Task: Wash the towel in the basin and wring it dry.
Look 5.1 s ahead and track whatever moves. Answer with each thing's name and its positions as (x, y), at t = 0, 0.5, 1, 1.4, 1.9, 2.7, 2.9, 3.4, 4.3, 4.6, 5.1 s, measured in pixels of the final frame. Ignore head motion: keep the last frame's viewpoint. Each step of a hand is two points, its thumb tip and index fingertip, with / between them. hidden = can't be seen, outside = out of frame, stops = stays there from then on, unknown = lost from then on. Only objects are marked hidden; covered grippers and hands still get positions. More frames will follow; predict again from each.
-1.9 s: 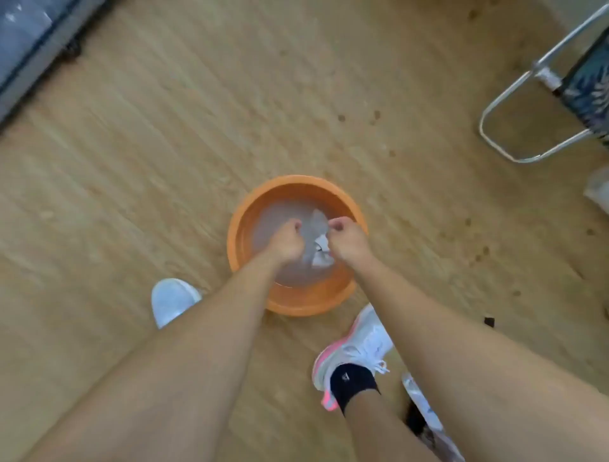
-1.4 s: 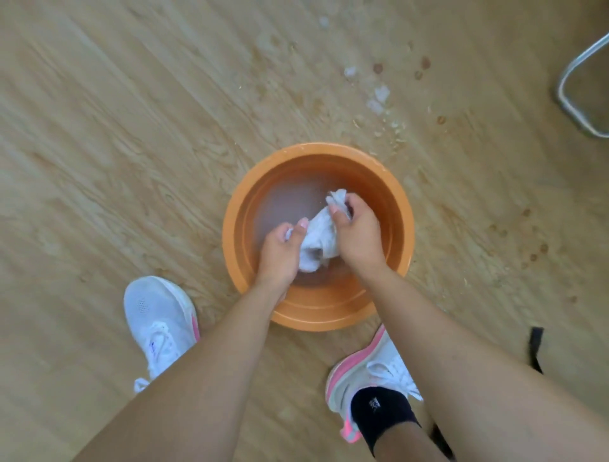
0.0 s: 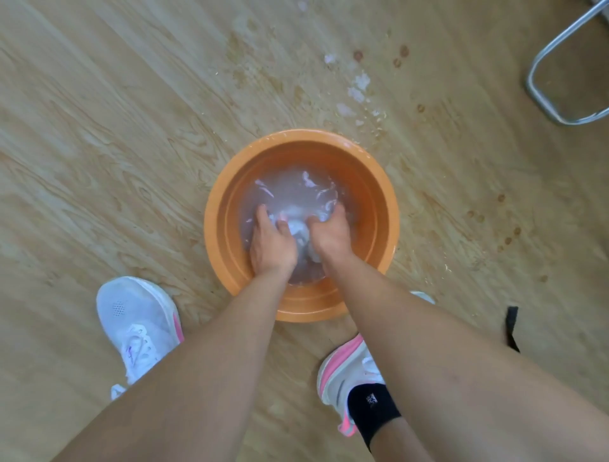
small white towel: (300, 233) (300, 222) (293, 217) (287, 218) (299, 223) (302, 216) (302, 220) (299, 228) (289, 207) (298, 210) (295, 223)
left hand: (282, 216)/(270, 207) (285, 220)/(282, 226) (285, 206)/(298, 208) (263, 209)/(259, 218) (291, 198)/(303, 213) (284, 198)/(299, 210) (266, 200)/(280, 222) (285, 204)/(298, 211) (275, 200)/(289, 218) (262, 204)/(264, 206) (278, 203)/(282, 235)
right hand: (306, 214)/(324, 202) (300, 181)/(317, 196) (287, 198)/(289, 194) (311, 176)/(320, 193) (291, 188)/(293, 196) (289, 186)/(294, 201) (300, 175)/(320, 202) (296, 195)/(296, 193) (291, 189)/(292, 198) (322, 181)/(319, 198) (293, 200)/(293, 205)

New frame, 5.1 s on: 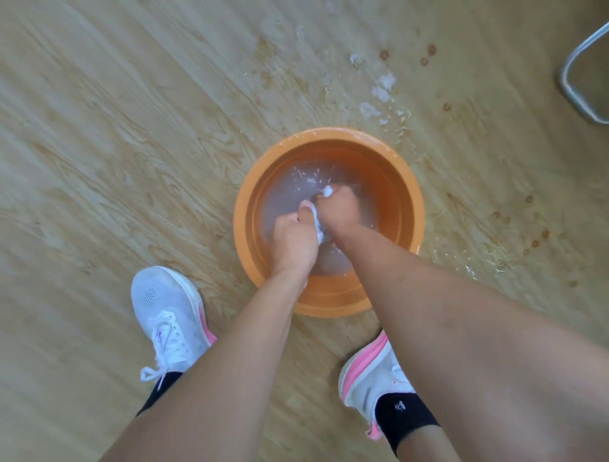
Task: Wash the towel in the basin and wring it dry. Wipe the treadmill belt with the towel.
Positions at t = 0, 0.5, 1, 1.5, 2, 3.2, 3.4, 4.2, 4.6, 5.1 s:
small white towel: (319, 221) (329, 231) (397, 246) (370, 229) (377, 188) (297, 213) (283, 204) hidden hidden hidden
left hand: (303, 201)/(307, 233) (311, 186)/(324, 218) (396, 200)/(406, 198) (341, 260)/(378, 235) (246, 263)/(280, 225) (322, 182)/(321, 236) (318, 188)/(334, 231) unknown
right hand: (316, 199)/(317, 204) (346, 203)/(342, 231) (413, 184)/(380, 181) (362, 161)/(356, 191) (348, 170)/(341, 202) (424, 235)/(381, 261) (416, 217)/(371, 241) unknown

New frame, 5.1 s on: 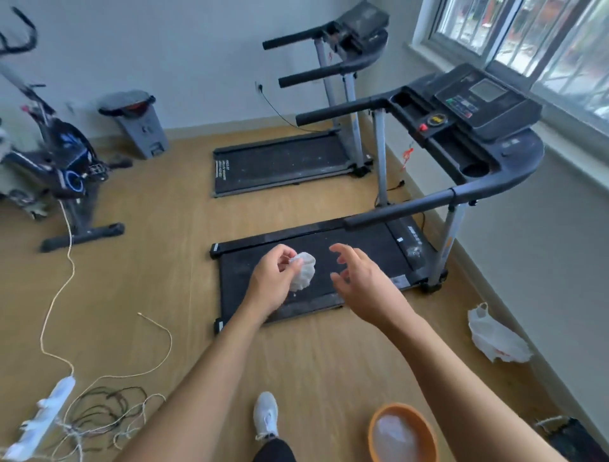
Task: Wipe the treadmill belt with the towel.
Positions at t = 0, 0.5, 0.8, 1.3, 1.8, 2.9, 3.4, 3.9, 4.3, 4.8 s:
small white towel: (302, 271) (255, 166) (278, 115) (344, 72) (354, 57) (358, 33) (367, 22) (376, 12) (370, 50) (363, 47)
left hand: (301, 259)/(298, 263) (256, 149)/(255, 149) (286, 91)/(286, 94) (354, 44)/(351, 49) (380, 29)/(383, 35) (356, 13)/(361, 15) (361, 4)/(359, 4) outside (386, 24)/(379, 32) (377, 28)/(377, 38)
right hand: (334, 271)/(333, 244) (262, 164)/(264, 158) (276, 118)/(285, 122) (351, 72)/(352, 84) (358, 46)/(356, 58) (386, 32)/(386, 41) (399, 25)/(395, 29) outside/(404, 11) (402, 23)/(395, 37) (378, 34)/(379, 49)

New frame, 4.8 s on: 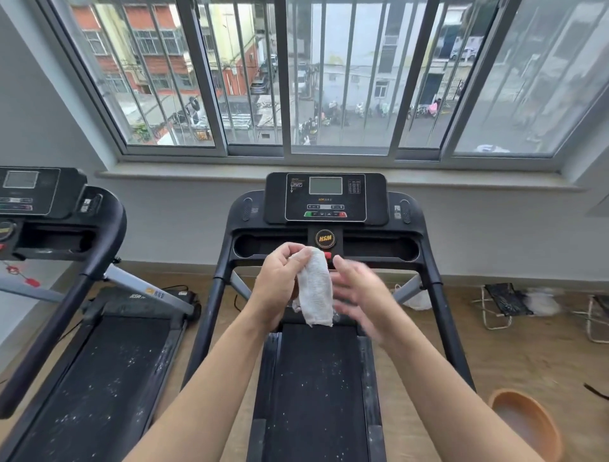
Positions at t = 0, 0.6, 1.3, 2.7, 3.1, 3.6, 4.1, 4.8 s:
small white towel: (315, 287) (320, 305) (291, 349) (289, 354) (289, 384) (296, 358) (304, 331) (314, 334)
left hand: (307, 249)/(313, 257) (296, 282)/(302, 286) (277, 343)/(277, 340) (271, 363)/(268, 352) (270, 363)/(268, 352) (270, 363)/(268, 352) (269, 363)/(268, 352) (276, 362)/(267, 352)
right hand: (333, 258)/(327, 265) (321, 288)/(316, 279) (300, 337)/(302, 341) (276, 361)/(283, 347) (280, 393)/(281, 379) (286, 365)/(291, 351) (293, 334)/(300, 322) (303, 339)/(309, 326)

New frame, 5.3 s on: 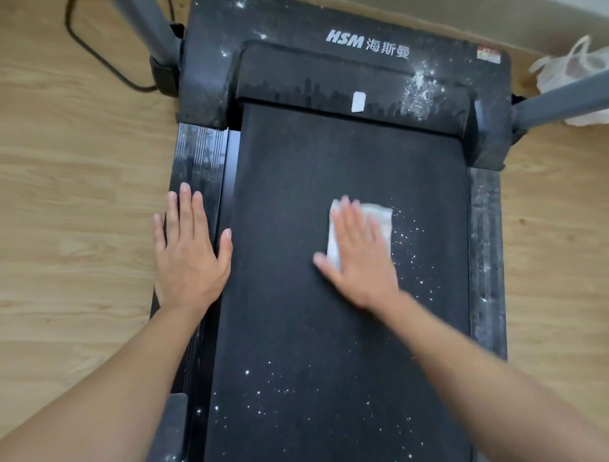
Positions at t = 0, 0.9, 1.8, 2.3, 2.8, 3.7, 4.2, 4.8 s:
small white towel: (360, 233) (370, 218) (423, 280) (440, 325) (445, 212) (429, 325) (381, 322) (337, 345)
right hand: (319, 249)/(341, 203) (325, 232)/(357, 188) (384, 294)/(401, 251) (395, 337)/(421, 292) (403, 217)/(441, 185) (388, 339)/(409, 294) (343, 354)/(358, 297) (300, 390)/(311, 324)

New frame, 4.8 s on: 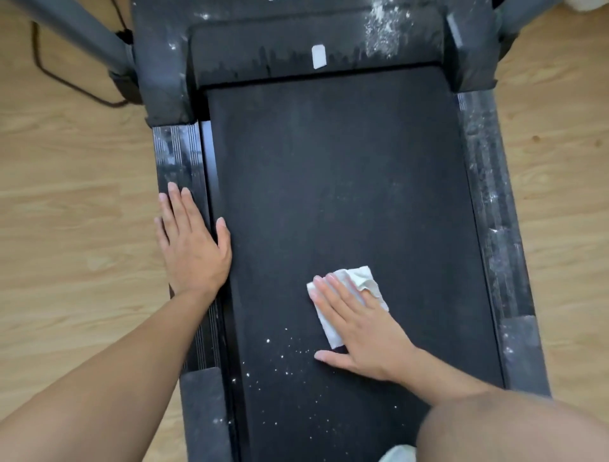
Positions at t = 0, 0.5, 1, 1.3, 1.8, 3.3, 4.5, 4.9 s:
small white towel: (346, 303) (274, 194) (299, 307) (324, 265) (417, 111) (429, 101) (304, 147) (368, 168)
left hand: (215, 220)/(177, 193) (209, 219)/(177, 192) (207, 221)/(176, 193) (207, 219)/(177, 191) (209, 220)/(179, 194) (213, 222)/(181, 195) (189, 241)/(189, 192) (215, 229)/(189, 198)
right hand: (318, 348)/(318, 288) (243, 235)/(248, 178) (293, 299)/(289, 267) (317, 253)/(322, 244) (424, 142)/(421, 128) (375, 102)/(429, 82) (251, 173)/(292, 129) (330, 205)/(347, 154)

